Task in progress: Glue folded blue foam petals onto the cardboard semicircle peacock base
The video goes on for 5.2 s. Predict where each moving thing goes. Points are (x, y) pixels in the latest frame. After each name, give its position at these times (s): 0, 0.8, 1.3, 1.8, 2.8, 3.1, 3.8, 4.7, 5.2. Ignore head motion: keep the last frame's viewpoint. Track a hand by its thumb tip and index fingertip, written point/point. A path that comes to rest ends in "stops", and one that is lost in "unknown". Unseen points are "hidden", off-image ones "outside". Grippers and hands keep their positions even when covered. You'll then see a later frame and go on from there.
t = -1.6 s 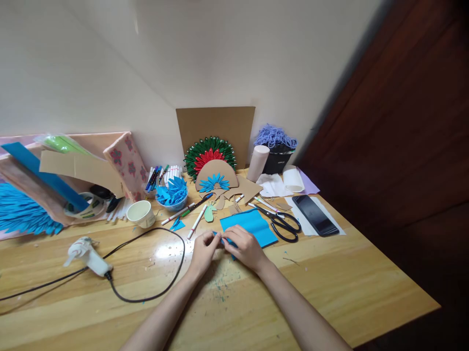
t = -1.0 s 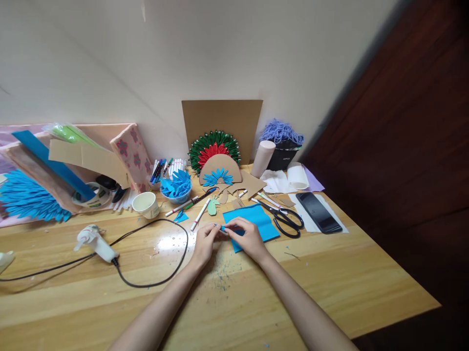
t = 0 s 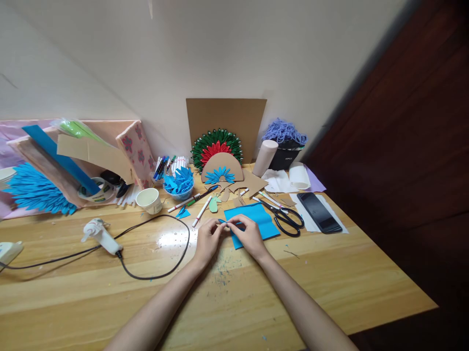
left hand: (225, 224)/(226, 229) (225, 223)/(224, 226) (219, 217)/(219, 218) (226, 224)/(225, 227) (227, 225)/(225, 230) (227, 225)/(225, 230) (227, 225)/(225, 230) (225, 222)/(223, 231) (227, 223)/(225, 227)

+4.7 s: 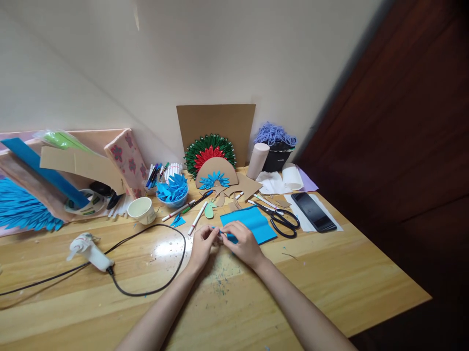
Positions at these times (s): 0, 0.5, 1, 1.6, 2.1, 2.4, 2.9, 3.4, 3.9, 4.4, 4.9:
left hand: (220, 228)/(219, 238) (222, 230)/(221, 233) (221, 229)/(221, 232) (221, 229)/(221, 231) (224, 230)/(222, 234) (223, 231)/(221, 236) (221, 230)/(219, 235) (222, 230)/(221, 231) stops

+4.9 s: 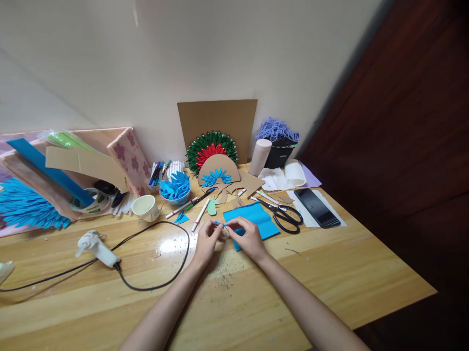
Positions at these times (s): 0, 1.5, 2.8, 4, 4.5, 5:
small folded blue foam petal: (220, 224) (227, 229) stops
right hand: (228, 227)/(226, 227) (229, 226)/(233, 222) (228, 227)/(233, 224) (228, 227)/(228, 225) (228, 228)/(232, 224) (228, 227)/(235, 224)

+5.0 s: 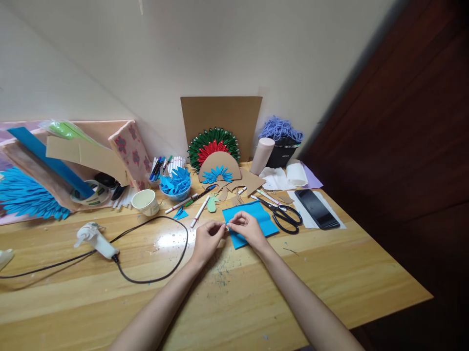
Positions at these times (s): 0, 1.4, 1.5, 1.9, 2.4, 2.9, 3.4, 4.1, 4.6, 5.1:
small folded blue foam petal: (227, 226) (229, 224) (229, 224) (228, 221) (224, 221) (223, 222) (213, 239) (133, 282) (45, 280) (79, 254)
white hot glue gun: (98, 240) (98, 240) (98, 240) (98, 240) (98, 240) (98, 240) (98, 240) (98, 240) (103, 247) (140, 232)
left hand: (227, 227)/(228, 229) (228, 228)/(230, 229) (228, 228)/(230, 229) (224, 223)/(225, 221) (220, 220)/(222, 226) (221, 221)/(222, 227) (209, 236)/(210, 243) (132, 277)/(139, 278) (36, 281)/(48, 283) (68, 254)/(78, 255)
right hand: (228, 224)/(234, 221) (230, 223)/(229, 221) (231, 223)/(229, 223) (232, 220)/(231, 222) (231, 220)/(229, 222) (230, 222)/(229, 225) (214, 236)/(214, 238) (126, 284)/(141, 278) (96, 268)/(108, 249) (123, 254)/(124, 250)

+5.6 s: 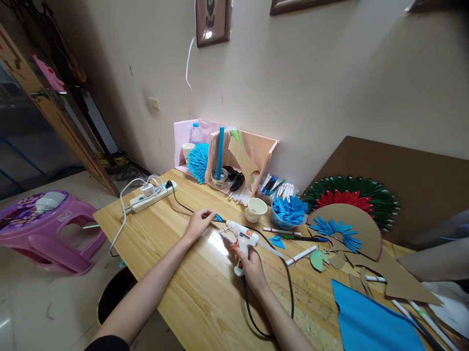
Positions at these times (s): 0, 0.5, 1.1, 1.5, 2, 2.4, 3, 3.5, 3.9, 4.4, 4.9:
small folded blue foam petal: (218, 217) (219, 220) (220, 221) (220, 221) (219, 220) (217, 217) (219, 221) (219, 220) (219, 220) (212, 212) (203, 206)
white hot glue gun: (243, 238) (240, 237) (241, 238) (241, 238) (240, 238) (240, 238) (239, 239) (239, 239) (239, 239) (240, 239) (222, 214)
left hand: (217, 213)/(217, 218) (218, 215)/(218, 220) (218, 216)/(218, 221) (218, 216)/(218, 221) (218, 216)/(218, 221) (216, 213)/(216, 219) (219, 216)/(218, 221) (220, 216)/(218, 222) (220, 216)/(218, 222) (211, 208)/(210, 212) (201, 204)/(201, 208)
right hand: (237, 246)/(233, 246) (236, 246)/(233, 247) (236, 246)/(232, 244) (237, 247)/(233, 240) (237, 247)/(232, 241) (236, 247)/(232, 245) (235, 249)/(232, 249) (235, 248)/(231, 246) (236, 248)/(231, 240) (236, 247)/(232, 246) (218, 223)/(221, 219)

